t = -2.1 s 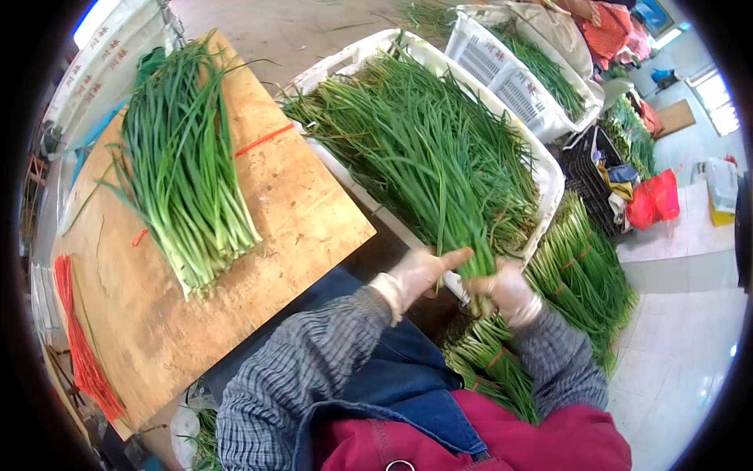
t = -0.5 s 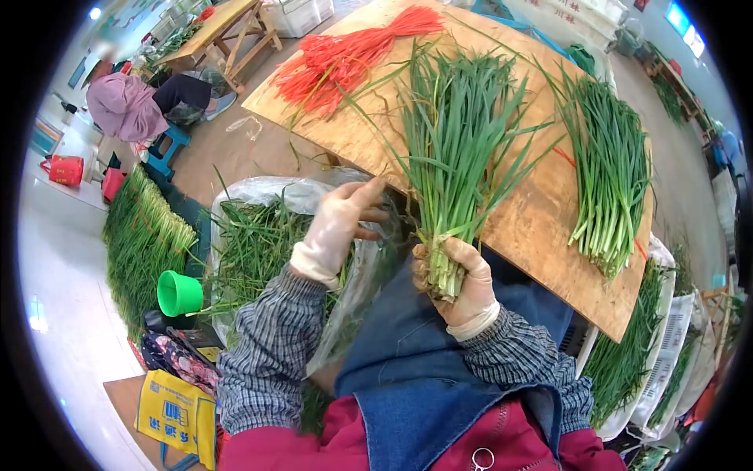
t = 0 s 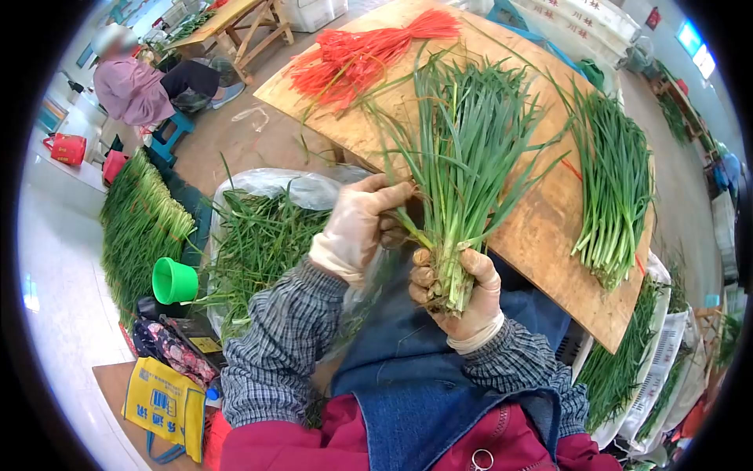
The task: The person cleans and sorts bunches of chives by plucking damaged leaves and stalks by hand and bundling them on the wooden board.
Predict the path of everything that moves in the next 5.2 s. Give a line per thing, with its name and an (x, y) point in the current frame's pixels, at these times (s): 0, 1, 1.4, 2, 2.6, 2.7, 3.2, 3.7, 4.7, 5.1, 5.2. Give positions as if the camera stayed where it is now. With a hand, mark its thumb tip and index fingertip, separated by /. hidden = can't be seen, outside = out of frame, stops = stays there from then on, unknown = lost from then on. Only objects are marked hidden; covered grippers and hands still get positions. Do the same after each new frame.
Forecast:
bunch of green chives: (461, 171) (446, 174) (446, 180) (450, 181) (465, 169) (470, 169) (460, 151) (467, 146) (453, 170) (437, 183) (437, 180)
left hand: (401, 184)/(409, 187) (381, 221)/(388, 226) (398, 223)/(400, 229) (227, 257)/(220, 254) (439, 111)/(431, 105) (435, 111)/(429, 106) (518, 248)/(498, 224) (474, 173)/(469, 167) (374, 159)/(390, 145) (165, 199)/(162, 191) (227, 224)/(227, 209)
right hand: (473, 253)/(428, 239) (440, 264)/(401, 239) (445, 265)/(404, 237) (428, 264)/(399, 246) (432, 272)/(409, 258) (431, 273)/(409, 257) (442, 243)/(419, 230) (395, 263)/(393, 250) (401, 271)/(402, 253) (397, 283)/(399, 268) (395, 283)/(397, 267)

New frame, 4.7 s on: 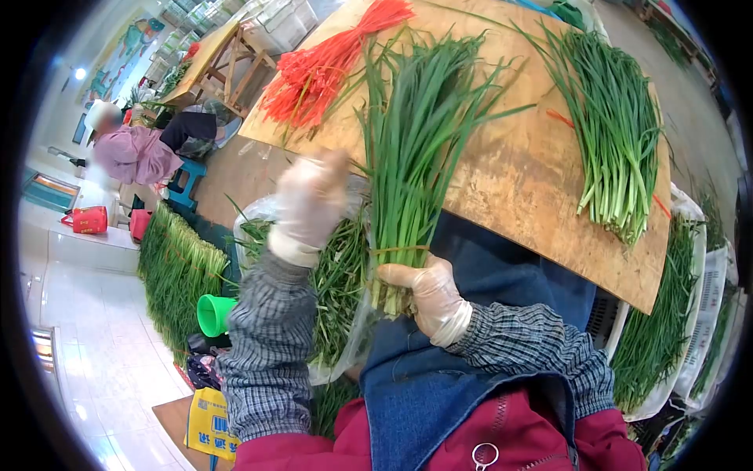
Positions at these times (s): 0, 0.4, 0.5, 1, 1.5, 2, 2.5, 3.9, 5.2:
bunch of green chives: (412, 159) (399, 175) (398, 173) (398, 165) (398, 165) (404, 169) (401, 165) outside outside
left hand: (331, 171)/(341, 154) (177, 249)/(174, 243) (226, 259)/(223, 247) (370, 225)/(372, 222) (386, 255)/(385, 245) (142, 214)/(136, 216) (371, 190)/(389, 204) outside outside
right hand: (380, 271)/(382, 252) (378, 283)/(382, 266) (376, 282)/(379, 266) (380, 279)/(380, 265) (383, 275)/(386, 258) (393, 269)/(385, 257) (381, 281)/(372, 271) outside unknown

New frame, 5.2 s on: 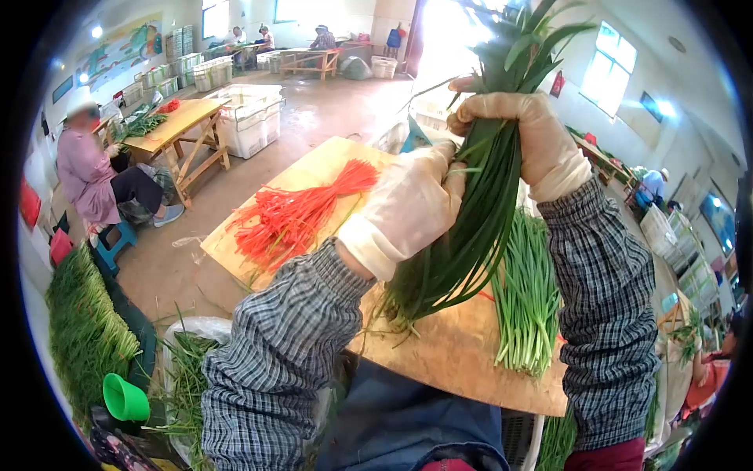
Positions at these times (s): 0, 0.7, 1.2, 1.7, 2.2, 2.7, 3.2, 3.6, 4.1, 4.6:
bunch of green chives: (480, 200) (447, 224) (442, 234) (451, 237) (469, 237) (419, 266) (437, 299) (448, 303) (442, 308) (450, 311)
left hand: (453, 166)/(454, 158) (228, 262)/(238, 262) (235, 314)/(218, 283) (466, 420)/(486, 383) (406, 311)/(402, 261) (257, 396)/(263, 373) (283, 370)/(283, 333) (359, 323)/(363, 305) (276, 384)/(270, 357) (237, 397)/(239, 394)
right hand: (475, 98)/(458, 93) (480, 84)/(475, 92) (470, 125)/(463, 130) (471, 121)/(473, 122) (510, 116)/(506, 120) (511, 127)/(497, 135) (493, 186)/(480, 180) (505, 196)/(490, 190) (503, 198)/(507, 211) (515, 207)/(498, 195)

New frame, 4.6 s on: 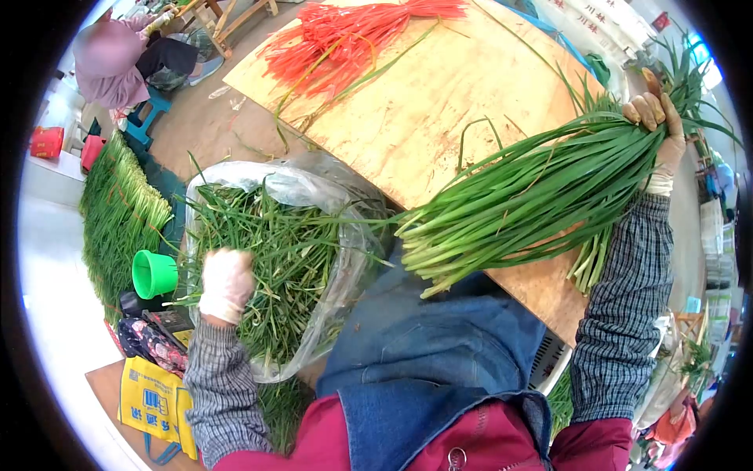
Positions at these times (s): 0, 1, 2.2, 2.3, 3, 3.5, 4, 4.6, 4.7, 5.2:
bunch of green chives: (547, 191) (546, 196) (545, 201) (541, 205) (525, 213) (531, 213) (531, 201) (510, 199) (514, 203) (518, 205)
left hand: (248, 265)/(250, 260) (340, 267)/(333, 246) (408, 210)/(435, 187) (382, 222)/(403, 210) (350, 268)/(350, 270) (416, 237)/(412, 225) (387, 213)/(382, 214) (263, 239)/(263, 241) (232, 251)/(229, 251) (381, 214)/(379, 217)
right hand: (663, 96)/(643, 70) (672, 103)/(646, 63) (659, 105)/(660, 119) (657, 112)/(650, 110) (643, 117)/(645, 129) (647, 115)/(649, 125) (634, 105)/(617, 89) (617, 100)/(603, 91) (625, 108)/(614, 101) (628, 115)/(621, 117)

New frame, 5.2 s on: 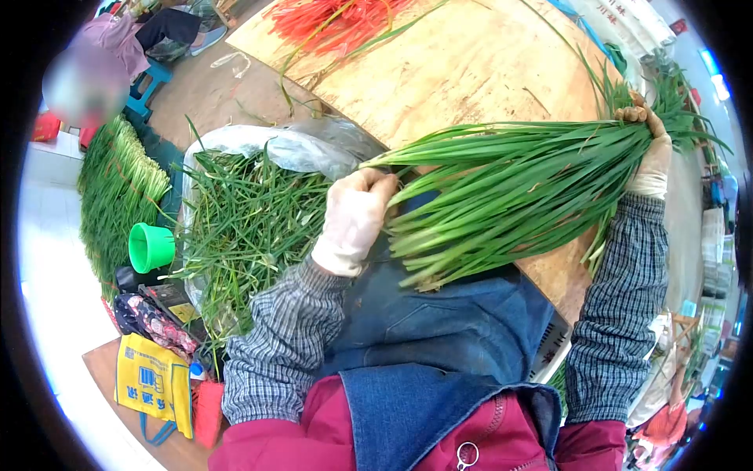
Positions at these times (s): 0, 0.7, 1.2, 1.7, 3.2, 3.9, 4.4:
left hand: (390, 181)/(386, 185) (414, 204)/(419, 194) (406, 180)/(409, 169) (407, 193)/(417, 186) (395, 172)/(399, 156) (358, 187)/(355, 191) (276, 221)/(272, 219)
right hand: (647, 107)/(639, 107) (667, 117)/(653, 95) (661, 106)/(646, 85) (646, 102)/(639, 100) (663, 107)/(647, 85) (656, 97)/(654, 105) (652, 102)/(638, 82)

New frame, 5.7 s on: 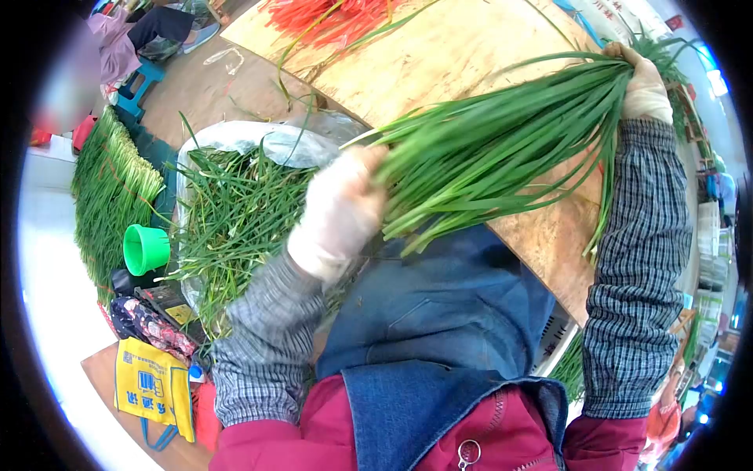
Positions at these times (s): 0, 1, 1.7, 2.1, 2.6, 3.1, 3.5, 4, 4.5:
bunch of green chives: (506, 141) (482, 151) (476, 148) (478, 151) (479, 151) (481, 152) (471, 150) (474, 145) (450, 137)
left hand: (387, 179)/(388, 150) (319, 174)/(319, 159) (332, 114)/(333, 99) (202, 222)/(200, 220) (375, 133)/(374, 114) (370, 115)/(369, 112) (190, 247)/(188, 242) (403, 192)/(393, 182) (210, 232)/(209, 229)
right hand: (617, 43)/(608, 43) (576, 76)/(574, 85) (576, 80)/(575, 84) (574, 78)/(573, 85) (573, 78)/(573, 88) (574, 76)/(573, 83) (571, 80)/(568, 83) (574, 72)/(566, 74) (556, 80)/(555, 79)

